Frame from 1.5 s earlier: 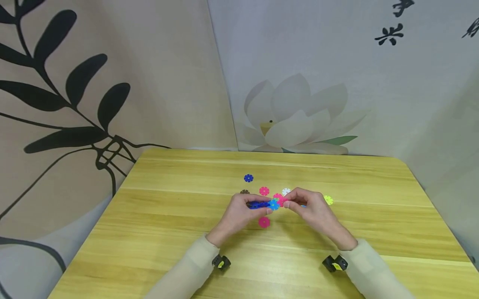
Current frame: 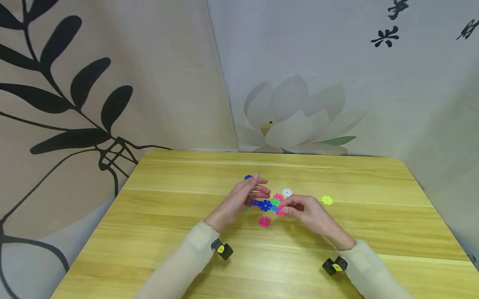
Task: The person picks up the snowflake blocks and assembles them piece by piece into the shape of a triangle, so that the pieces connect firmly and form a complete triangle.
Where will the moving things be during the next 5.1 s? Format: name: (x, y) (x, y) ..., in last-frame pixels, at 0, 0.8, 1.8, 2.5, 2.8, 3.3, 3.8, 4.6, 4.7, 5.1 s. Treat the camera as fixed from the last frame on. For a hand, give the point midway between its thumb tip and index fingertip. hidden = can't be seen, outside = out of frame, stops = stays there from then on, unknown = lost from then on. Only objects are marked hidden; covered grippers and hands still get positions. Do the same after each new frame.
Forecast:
chain of brown, blue and pink snowflake blocks: (266, 205) (272, 193) (272, 187) (270, 186) (267, 185) (265, 185) (265, 186) (268, 189) stops
light blue snowflake block: hidden hidden hidden (306, 204) (306, 204) (306, 203) (307, 202) (295, 205) (294, 206) (289, 208)
left hand: (259, 178) (244, 180) (266, 204) (262, 201) (259, 201) (257, 201) (257, 202) (260, 206) stops
right hand: (276, 210) (278, 207) (273, 203) (299, 195) (300, 197) (300, 203) (301, 203) (291, 206) (290, 206) (284, 208)

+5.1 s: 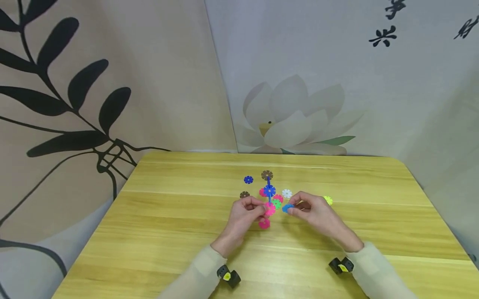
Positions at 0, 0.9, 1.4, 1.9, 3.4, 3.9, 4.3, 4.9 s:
chain of brown, blue and pink snowflake blocks: (269, 191) (266, 187) (268, 187) (266, 187) (255, 186) stops
light blue snowflake block: (288, 208) (277, 203) (279, 205) (277, 205) (266, 204) stops
yellow snowflake block: (328, 200) (328, 200) (328, 200) (328, 200) (328, 200) (326, 197) (316, 199) (301, 203)
left hand: (261, 207) (259, 203) (262, 204) (260, 205) (250, 203) (249, 202) (252, 203) (253, 204)
right hand: (284, 209) (273, 206) (275, 208) (272, 206) (317, 196) (319, 198) (310, 198) (297, 203)

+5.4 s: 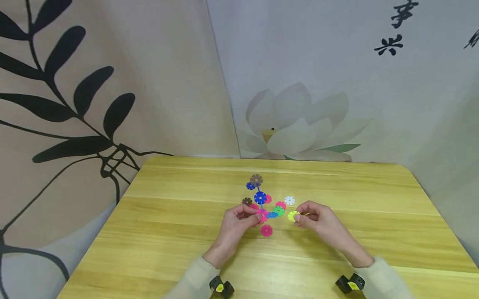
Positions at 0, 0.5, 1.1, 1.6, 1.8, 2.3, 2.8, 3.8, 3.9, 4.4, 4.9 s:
chain of brown, blue and pink snowflake blocks: (260, 198) (263, 202) (264, 202) (264, 200) (266, 199) (263, 199) (260, 203) (248, 206) stops
light blue snowflake block: (272, 214) (275, 220) (275, 221) (275, 219) (275, 218) (272, 219) (270, 222) (258, 223) stops
yellow snowflake block: (294, 216) (286, 220) (284, 220) (283, 217) (282, 217) (280, 220) (278, 223) (267, 226) stops
left hand: (256, 216) (257, 221) (258, 222) (258, 220) (258, 218) (259, 219) (266, 219) (255, 223) stops
right hand: (291, 216) (283, 219) (281, 220) (280, 219) (279, 218) (278, 219) (275, 222) (288, 203) stops

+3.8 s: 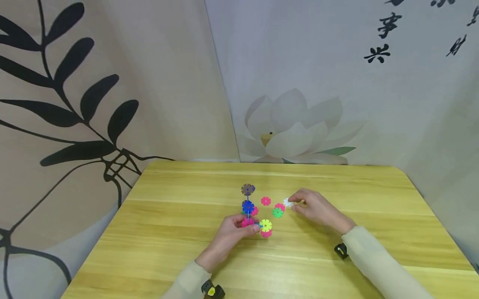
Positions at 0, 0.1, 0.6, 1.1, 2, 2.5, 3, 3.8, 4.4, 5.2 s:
light blue snowflake block: (257, 223) (257, 224) (255, 225) (255, 226) (261, 224) (262, 219) (265, 219) stops
yellow snowflake block: (266, 225) (265, 226) (263, 226) (264, 226) (268, 224) (269, 219) (273, 219) stops
white snowflake block: (288, 203) (288, 203) (288, 203) (290, 203) (293, 209) (292, 214) (288, 217) stops
left hand: (255, 224) (254, 225) (252, 225) (252, 226) (256, 223) (258, 219) (261, 219) stops
right hand: (286, 204) (285, 204) (283, 203) (285, 204) (290, 209) (288, 214) (285, 218) (284, 218) (282, 218) (281, 221)

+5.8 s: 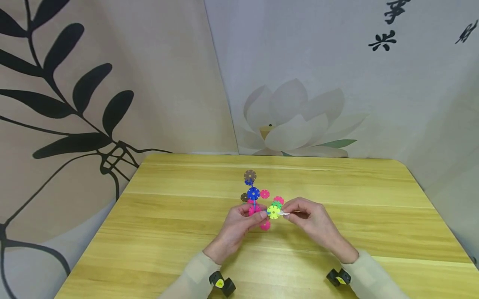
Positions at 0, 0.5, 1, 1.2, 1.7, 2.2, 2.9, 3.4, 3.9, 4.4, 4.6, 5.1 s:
chain of brown, blue and pink snowflake blocks: (253, 194) (251, 195) (251, 196) (248, 196) (241, 195) (241, 195) (240, 195) (243, 195) stops
light blue snowflake block: (266, 213) (261, 212) (258, 212) (256, 212) (249, 211) (247, 211) (247, 211) (252, 212) stops
yellow snowflake block: (274, 212) (269, 212) (267, 214) (265, 214) (258, 211) (256, 212) (256, 213) (261, 213) stops
white snowflake block: (284, 213) (280, 213) (277, 216) (274, 216) (267, 213) (265, 214) (265, 214) (270, 215) stops
green snowflake block: (277, 205) (277, 205) (277, 205) (277, 205) (277, 205) (277, 205) (275, 206) (282, 211) (286, 210) (283, 214) stops
left hand: (262, 211) (258, 210) (258, 213) (258, 213) (251, 212) (249, 213) (249, 212) (253, 213) stops
right hand: (279, 215) (276, 215) (271, 219) (269, 218) (275, 207) (271, 205) (271, 207) (279, 209) (283, 210) (280, 213) stops

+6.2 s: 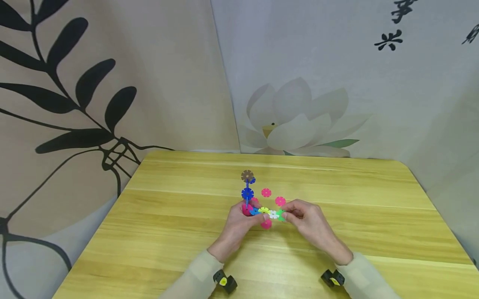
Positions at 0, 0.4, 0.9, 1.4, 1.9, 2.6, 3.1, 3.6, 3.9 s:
chain of brown, blue and pink snowflake blocks: (248, 194) (246, 191) (240, 190) stops
light blue snowflake block: (255, 212) (254, 209) (248, 207) (246, 207) (247, 207) stops
yellow snowflake block: (264, 211) (263, 208) (257, 205) (255, 205) (256, 205) stops
white snowflake block: (273, 214) (273, 212) (266, 209) (265, 209) (265, 209) stops
pink snowflake block: (281, 201) (281, 201) (281, 201) (281, 201) (280, 201) (288, 208) stops
left hand: (259, 212) (259, 209) (252, 206) (251, 206) (251, 207) (252, 207) stops
right hand: (276, 215) (277, 211) (281, 201) (276, 197) (275, 201) (283, 208) (285, 211) stops

